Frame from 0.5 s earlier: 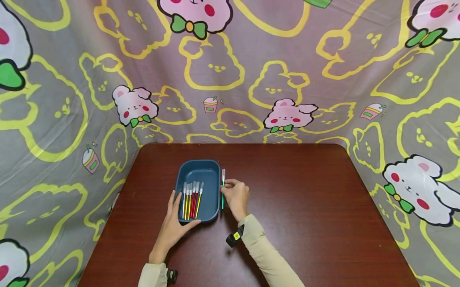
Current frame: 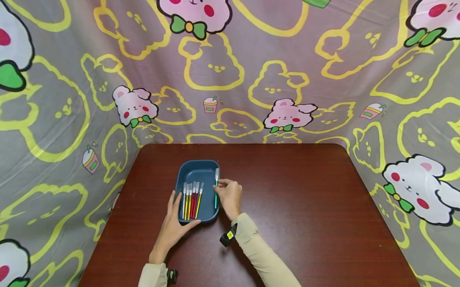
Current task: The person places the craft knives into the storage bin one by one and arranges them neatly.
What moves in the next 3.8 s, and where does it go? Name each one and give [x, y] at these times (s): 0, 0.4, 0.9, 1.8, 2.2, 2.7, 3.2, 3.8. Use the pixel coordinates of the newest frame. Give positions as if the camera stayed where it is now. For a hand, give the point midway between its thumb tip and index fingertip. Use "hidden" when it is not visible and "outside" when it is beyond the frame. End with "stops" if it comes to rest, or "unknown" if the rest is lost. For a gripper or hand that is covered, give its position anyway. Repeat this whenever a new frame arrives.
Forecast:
green craft knife with clear cap: [216, 189] [209, 190] [202, 194] [201, 199] stops
right hand: [214, 184] [207, 185] [202, 189] [201, 198] [202, 197] [201, 197] [202, 193] unknown

